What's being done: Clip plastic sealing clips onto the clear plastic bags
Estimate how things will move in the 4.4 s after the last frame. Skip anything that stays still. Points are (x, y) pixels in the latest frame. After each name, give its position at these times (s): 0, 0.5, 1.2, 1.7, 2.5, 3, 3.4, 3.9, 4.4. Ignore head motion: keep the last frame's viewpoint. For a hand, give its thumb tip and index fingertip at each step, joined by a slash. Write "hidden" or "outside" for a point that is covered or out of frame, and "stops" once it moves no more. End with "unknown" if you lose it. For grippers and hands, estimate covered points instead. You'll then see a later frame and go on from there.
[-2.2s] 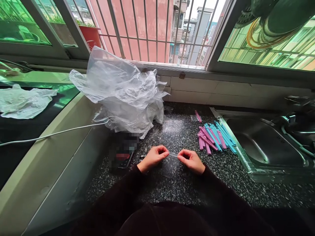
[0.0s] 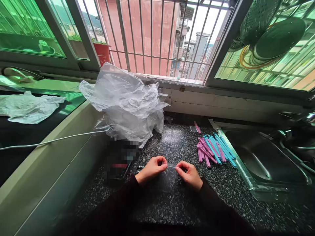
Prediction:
small clear plastic bag: (169, 177) (169, 177) (166, 178) (168, 172) (173, 172) (169, 160) (165, 156) (164, 158) (163, 158)
pink sealing clip: hidden hidden hidden hidden hidden hidden (208, 153) (199, 150) (172, 155)
left hand: (169, 165)/(166, 167) (170, 166)/(166, 168) (170, 166)/(167, 167) (169, 164)/(168, 166) (173, 171)/(170, 175) (166, 158)/(166, 162) (165, 157)/(161, 159) (165, 159)/(166, 155) (163, 157)/(165, 151)
right hand: (175, 167)/(177, 171) (176, 167)/(176, 171) (174, 167)/(174, 170) (177, 166)/(178, 169) (178, 164)/(179, 166) (174, 168)/(174, 170) (214, 157)/(215, 155) (206, 155)/(206, 155) (178, 160)/(177, 159)

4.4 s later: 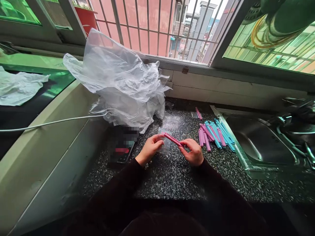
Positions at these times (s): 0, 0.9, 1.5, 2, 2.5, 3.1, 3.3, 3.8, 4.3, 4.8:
small clear plastic bag: (165, 144) (167, 148) (163, 145) (165, 147) stops
pink sealing clip: (174, 140) (170, 143) (169, 140) (169, 142) stops
left hand: (165, 142)/(167, 137) (167, 146)/(168, 145) (160, 133)/(160, 141) (158, 132)/(163, 143) (163, 135)/(164, 146) (161, 135)/(163, 146) (161, 134)/(163, 145) (160, 134)/(162, 143) stops

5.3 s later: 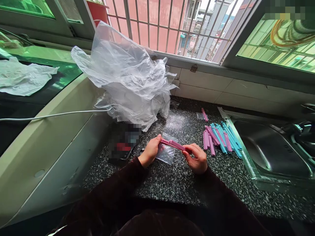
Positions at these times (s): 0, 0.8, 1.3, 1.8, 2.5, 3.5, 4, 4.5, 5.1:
pink sealing clip: (173, 144) (184, 147) (185, 146) (184, 146) (183, 146) (186, 146) (183, 147) (182, 147) (178, 145)
left hand: (164, 134)/(164, 142) (160, 131)/(162, 140) (159, 131)/(160, 139) (158, 130)/(160, 139) (160, 131)/(161, 139) (173, 145)/(173, 148) (169, 140)/(168, 145) (169, 141)/(165, 146) (168, 142)/(164, 149)

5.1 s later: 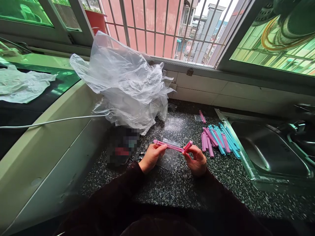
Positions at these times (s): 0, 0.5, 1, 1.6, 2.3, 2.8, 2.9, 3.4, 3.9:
small clear plastic bag: (169, 155) (170, 155) (169, 155) (169, 155) (167, 156) (166, 159) (166, 160) (166, 159) (176, 150)
pink sealing clip: (176, 147) (170, 146) (169, 146) (169, 145) (169, 147) (170, 151) (170, 152) (170, 151) (179, 143)
left hand: (167, 145)/(163, 152) (168, 146)/(166, 153) (170, 148)/(170, 150) (168, 148)/(170, 147) (167, 143)/(161, 152) (169, 146)/(167, 151) (168, 146)/(165, 151) (168, 145)/(164, 151) (173, 155)/(172, 157)
right hand: (184, 153)/(186, 149) (183, 152)/(180, 146) (181, 152)/(176, 146) (182, 152)/(176, 145) (179, 155)/(177, 147) (174, 157)/(176, 161) (174, 157)/(175, 160) (175, 156)/(176, 159) (184, 149)/(183, 152)

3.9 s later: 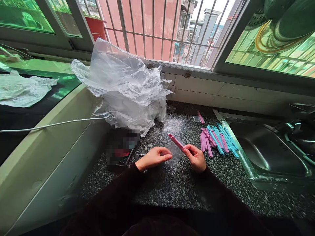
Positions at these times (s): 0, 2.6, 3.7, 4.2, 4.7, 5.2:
small clear plastic bag: (175, 150) hidden (189, 113) stops
pink sealing clip: (178, 144) hidden (193, 112) stops
small clear plastic bag: (171, 108) hidden (169, 141) (169, 141) (167, 136) (173, 137)
left hand: (172, 155)/(172, 158) (185, 121)/(185, 119) (162, 140)/(163, 140) (163, 142)/(165, 142) (159, 138)/(159, 140) (163, 143)/(165, 143)
right hand: (183, 149)/(183, 152) (177, 111)/(177, 112) (178, 148)/(178, 152) (180, 149)/(179, 151) (183, 147)/(182, 146) (188, 145)/(186, 144)

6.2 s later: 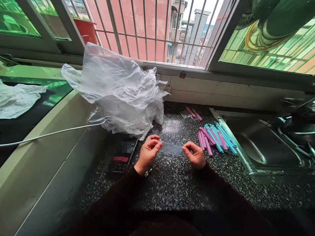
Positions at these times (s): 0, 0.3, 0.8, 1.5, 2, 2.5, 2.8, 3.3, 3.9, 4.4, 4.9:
small clear plastic bag: (172, 149) (168, 148) (169, 147) (169, 159) (172, 163) (171, 164) (171, 166) (172, 167) (171, 167) (169, 164) (169, 165)
left hand: (162, 142)/(161, 147) (158, 139)/(158, 144) (162, 142)/(159, 140) (166, 147)/(163, 152) (169, 152)/(167, 155) (169, 152)/(168, 156) (171, 154)/(169, 157) (171, 155)/(170, 157) (171, 156)/(169, 158) (170, 154)/(169, 155) (170, 155)/(168, 155)
right hand: (183, 148)/(183, 150) (177, 152)/(178, 156) (176, 154)/(177, 157) (179, 152)/(179, 154) (179, 151)/(180, 155) (177, 155)/(178, 158) stops

